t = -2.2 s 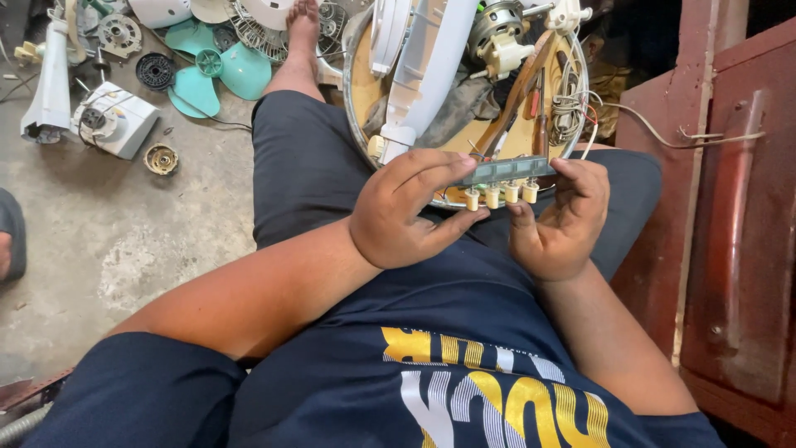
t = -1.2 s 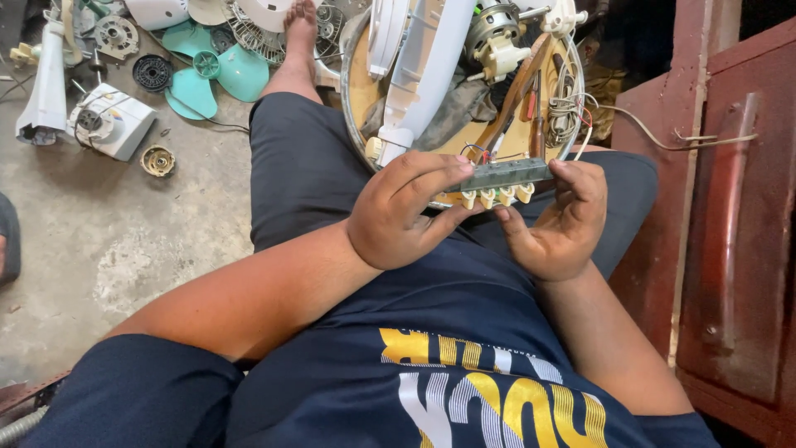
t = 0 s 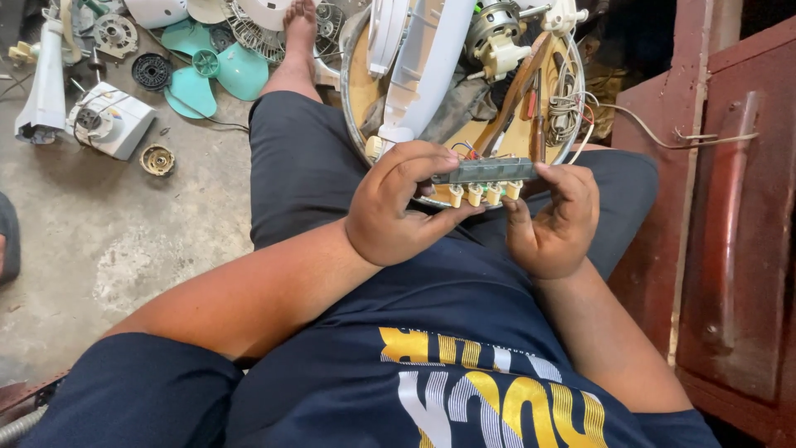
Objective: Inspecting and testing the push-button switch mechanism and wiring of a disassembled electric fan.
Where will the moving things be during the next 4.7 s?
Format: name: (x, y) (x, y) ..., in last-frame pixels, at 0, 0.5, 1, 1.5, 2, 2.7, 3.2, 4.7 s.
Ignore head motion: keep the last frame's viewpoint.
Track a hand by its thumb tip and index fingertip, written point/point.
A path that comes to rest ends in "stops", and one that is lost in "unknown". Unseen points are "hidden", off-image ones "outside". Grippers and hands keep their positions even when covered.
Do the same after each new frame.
left hand: (478, 197)/(457, 159) (475, 200)/(458, 165) (479, 198)/(461, 169) (485, 206)/(471, 174) (484, 207)/(464, 167) (479, 200)/(461, 152) (479, 201)/(460, 158) (477, 200)/(460, 168)
right hand: (509, 197)/(544, 164) (494, 210)/(546, 164) (497, 209)/(550, 172) (503, 213)/(554, 181) (501, 208)/(550, 173) (518, 203)/(546, 170) (494, 212)/(551, 167) (510, 203)/(542, 168)

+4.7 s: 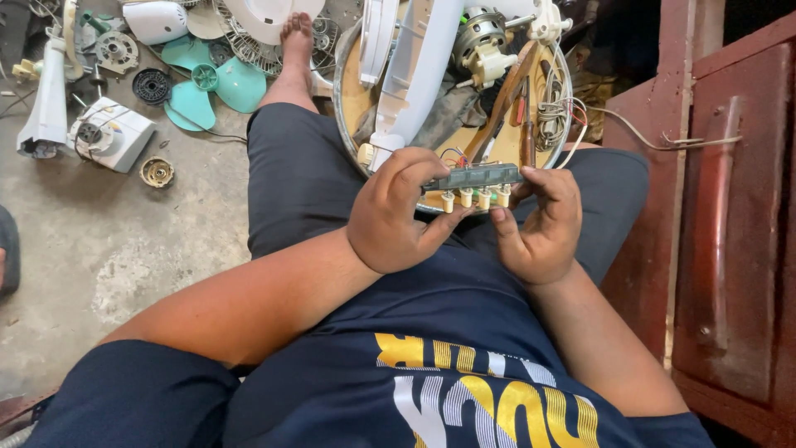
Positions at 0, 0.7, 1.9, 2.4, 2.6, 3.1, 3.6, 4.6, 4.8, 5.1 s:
left hand: (464, 202)/(446, 171) (456, 192)/(454, 160) (458, 192)/(440, 157) (467, 204)/(454, 159) (465, 201)/(457, 159) (460, 190)/(452, 155) (462, 196)/(457, 161) (460, 210)/(445, 178) stops
right hand: (498, 206)/(529, 170) (506, 205)/(536, 164) (476, 210)/(517, 165) (494, 199)/(533, 154) (499, 194)/(541, 154) (483, 209)/(539, 158) (483, 206)/(549, 160) (482, 213)/(546, 165) (497, 210)/(542, 163) (492, 209)/(536, 165)

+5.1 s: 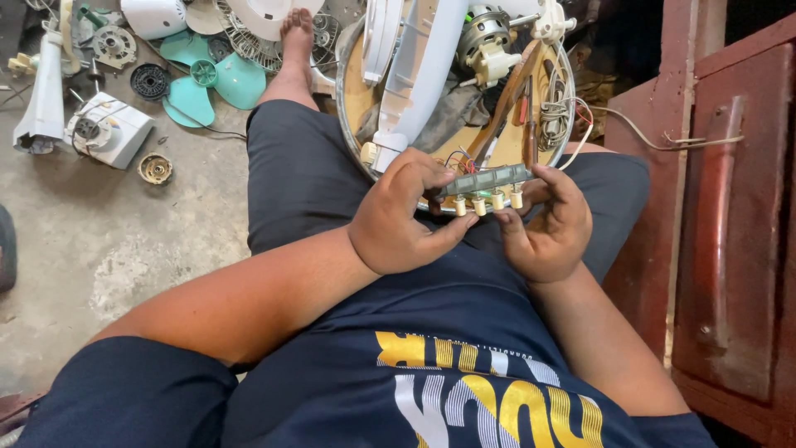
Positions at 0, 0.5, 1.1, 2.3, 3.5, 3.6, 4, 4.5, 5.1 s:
left hand: (470, 211)/(448, 180) (469, 208)/(447, 170) (468, 206)/(451, 165) (472, 200)/(445, 165) (469, 203)/(446, 167) (470, 204)/(445, 168) (462, 219)/(442, 173) (458, 219)/(443, 166) (469, 204)/(450, 162)
right hand: (496, 209)/(540, 165) (494, 208)/(537, 175) (490, 208)/(536, 176) (482, 209)/(528, 172) (543, 194)/(563, 156) (578, 209)/(605, 160) outside (484, 224)/(525, 153) (485, 204)/(515, 167)

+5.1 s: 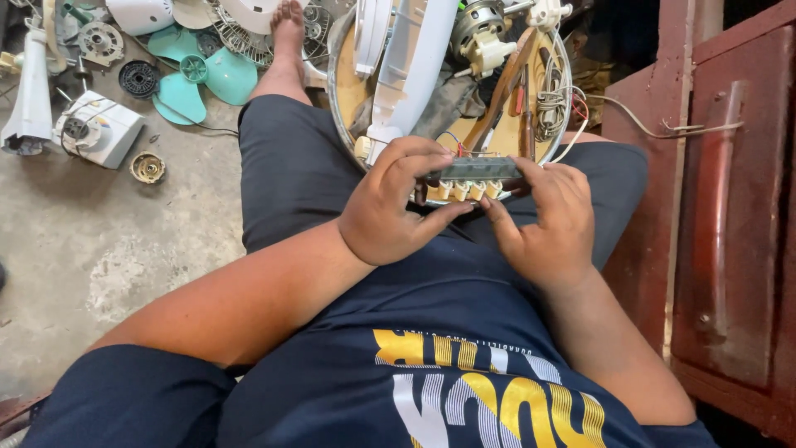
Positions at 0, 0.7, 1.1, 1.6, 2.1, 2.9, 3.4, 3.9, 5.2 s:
gray four-button fan switch with wires: (473, 174) (471, 179) (466, 177) (472, 175) (478, 172) (484, 168) (483, 174) (493, 172) (478, 174)
right hand: (484, 195)/(515, 157) (466, 207)/(507, 170) (471, 201)/(508, 167) (478, 196)/(515, 170) (481, 199)/(522, 169) (486, 192)/(529, 163) (474, 203)/(528, 165) (481, 196)/(540, 155) (487, 195)/(518, 170)

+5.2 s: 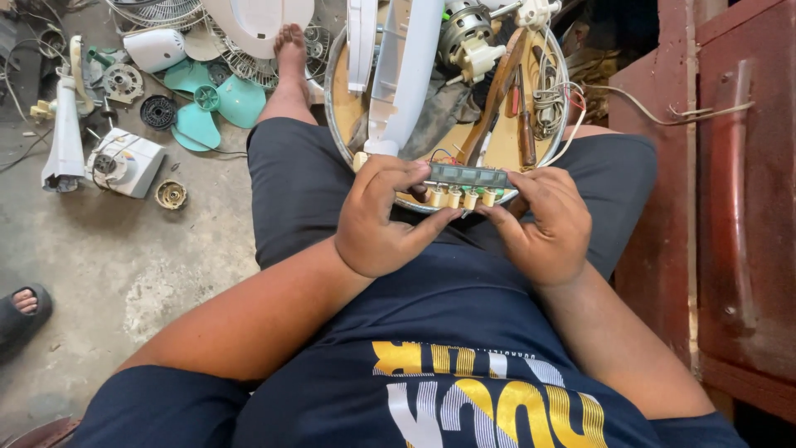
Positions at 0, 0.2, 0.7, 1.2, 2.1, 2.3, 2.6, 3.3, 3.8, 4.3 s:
gray four-button fan switch with wires: (468, 182) (466, 182) (464, 184) (481, 180) (470, 175) (469, 172) (468, 166) (440, 157) (408, 132) (413, 134)
left hand: (454, 205)/(425, 167) (451, 204)/(421, 171) (453, 201)/(424, 176) (454, 205)/(438, 179) (441, 189)/(428, 169) (443, 192)/(425, 160) (446, 194)/(417, 144) (407, 169)/(411, 156) (369, 143)/(381, 143) (377, 151)/(382, 145)
right hand: (480, 201)/(509, 174) (478, 207)/(509, 173) (473, 207)/(506, 173) (491, 199)/(524, 160) (493, 197)/(518, 158) (486, 200)/(513, 153) (497, 185)/(505, 153) (466, 148)/(480, 142) (423, 194)/(422, 164) (430, 171)/(426, 179)

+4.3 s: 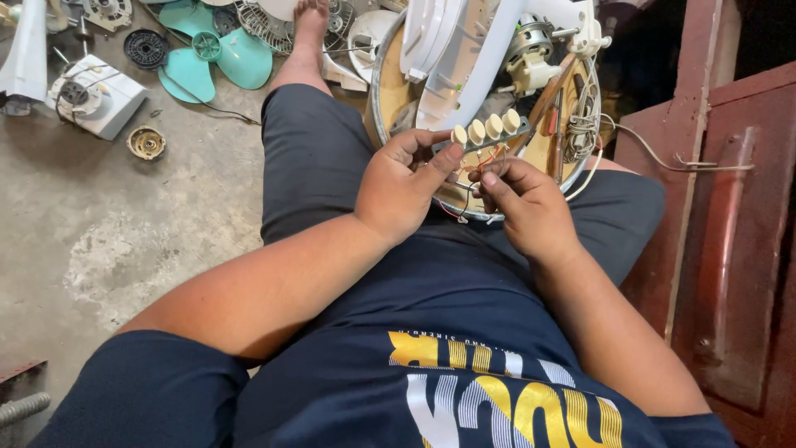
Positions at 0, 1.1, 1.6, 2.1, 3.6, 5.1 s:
gray four-button fan switch with wires: (485, 134) (474, 125) (478, 114) (498, 119) (491, 117) (476, 131)
right hand: (487, 174)/(480, 181) (619, 441)/outside (538, 260)/(523, 261) (454, 246)/(443, 189) (580, 175)/(574, 166) (513, 177)/(511, 169)

